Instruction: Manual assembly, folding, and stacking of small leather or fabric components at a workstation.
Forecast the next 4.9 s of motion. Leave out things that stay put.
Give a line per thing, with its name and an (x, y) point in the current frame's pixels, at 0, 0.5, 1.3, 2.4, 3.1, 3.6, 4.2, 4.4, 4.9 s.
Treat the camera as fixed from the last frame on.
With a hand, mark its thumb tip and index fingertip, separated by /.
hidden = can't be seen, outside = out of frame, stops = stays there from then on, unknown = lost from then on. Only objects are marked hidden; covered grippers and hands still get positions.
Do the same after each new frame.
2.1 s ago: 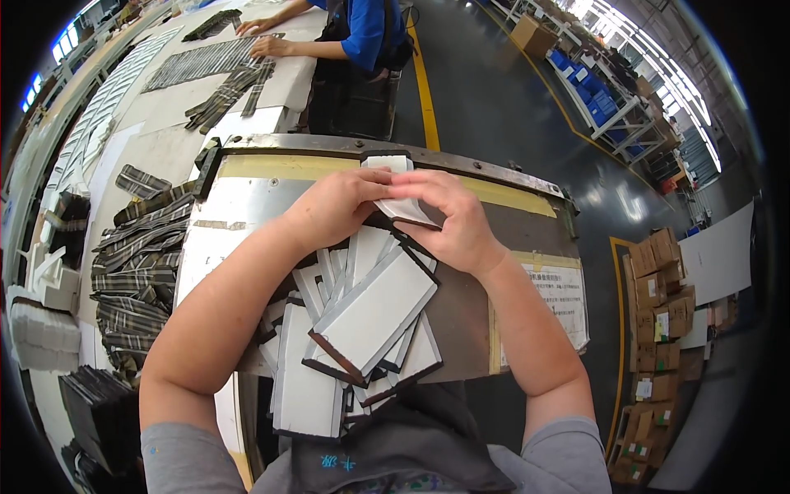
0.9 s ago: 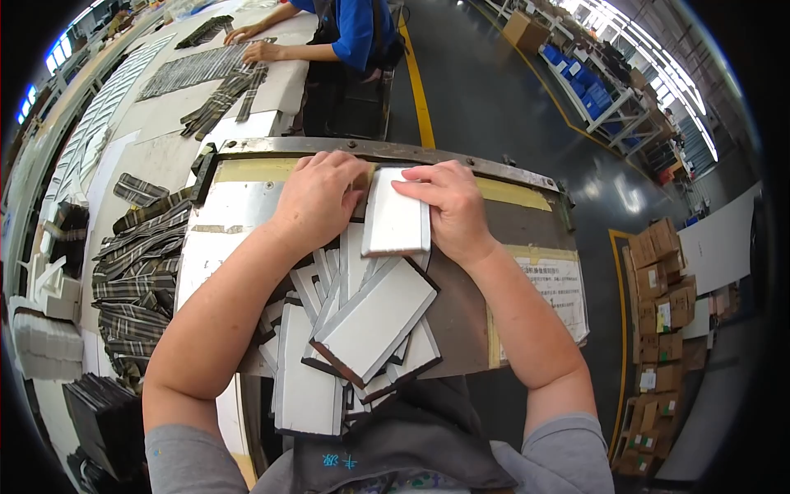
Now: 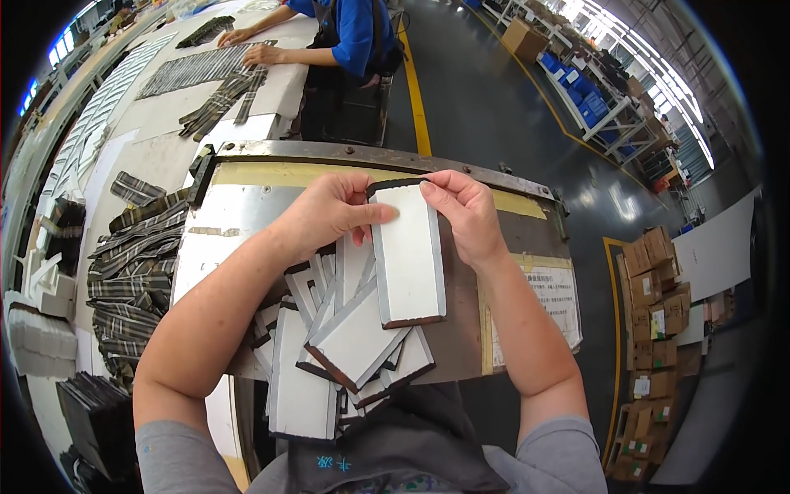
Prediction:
white-backed dark plaid fabric piece: (407, 253) (371, 251) (361, 248) (373, 253) (383, 250) (370, 246) (374, 243) (382, 214) (388, 211)
left hand: (395, 211)/(393, 206) (390, 190)/(387, 200) (384, 182)/(383, 194) (393, 204)/(399, 218) (381, 181)/(377, 206) (377, 184)/(376, 194) (365, 182)/(374, 191) (347, 190)/(377, 175) (358, 203)/(374, 181)
right hand: (424, 186)/(417, 183) (422, 195)/(420, 197) (419, 197)/(419, 202) (416, 204)/(412, 205) (417, 201)/(422, 209) (429, 178)/(419, 202) (409, 205)/(392, 188) (412, 197)/(391, 182) (401, 217)/(384, 188)

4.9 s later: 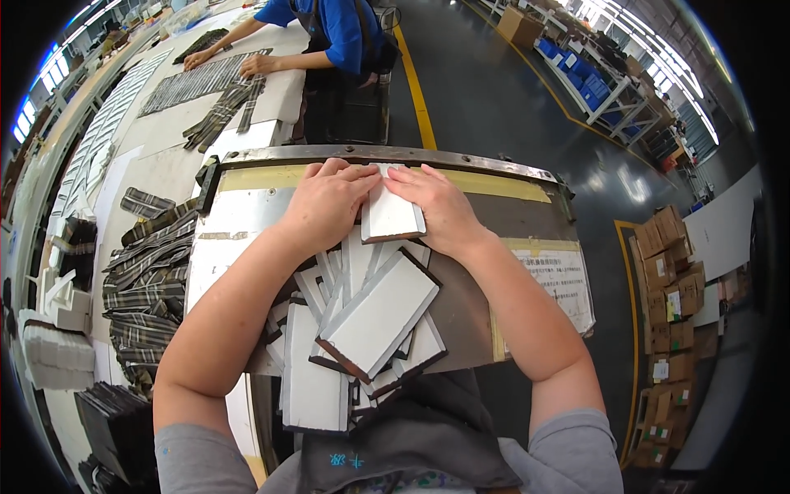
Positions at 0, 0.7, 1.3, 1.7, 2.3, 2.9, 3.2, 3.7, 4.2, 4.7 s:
white-backed dark plaid fabric piece: (391, 205) (394, 211) (399, 225) (398, 224) (405, 162) (402, 166) (400, 164) hidden hidden hidden
pile of white-backed fabric pieces: (358, 327) (358, 327) (358, 327) (358, 327) (358, 327) (358, 327) (358, 327) (358, 327) (330, 332) (325, 341)
left hand: (362, 200)/(376, 177) (363, 195)/(376, 178) (361, 204)/(377, 193) (360, 202)/(373, 193) (382, 195)/(388, 186) (374, 186)/(374, 195) (355, 182)/(369, 173) (344, 177)/(348, 165) (247, 364)/(278, 362) (304, 366)/(333, 355)
right hand: (405, 211)/(387, 183) (413, 205)/(392, 187) (409, 213)/(397, 194) (414, 209)/(410, 167) (417, 175)/(411, 180) (435, 158)/(415, 178) (419, 210)/(412, 194) (411, 310)/(362, 223) (402, 344)/(385, 232) (361, 372)/(351, 292)

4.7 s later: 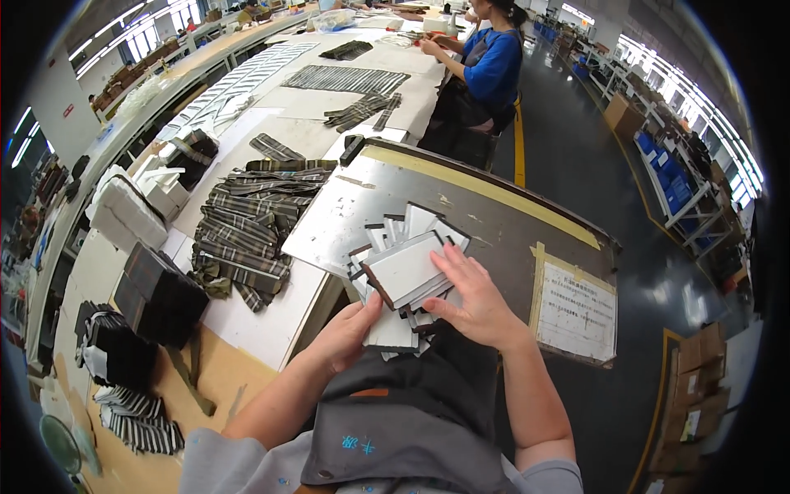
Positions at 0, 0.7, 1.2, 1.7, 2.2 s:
pile of white-backed fabric pieces: (405, 277) (412, 265) (468, 254) (477, 252) (512, 242)
left hand: (378, 293)/(398, 304) (432, 297)/(424, 280) (475, 303)/(457, 278) (475, 273)/(458, 270) (516, 232)/(495, 260)
right hand: (423, 308)/(436, 254) (441, 303)/(442, 236) (485, 280)/(495, 226) (521, 244)/(510, 230) (533, 282)/(539, 235)

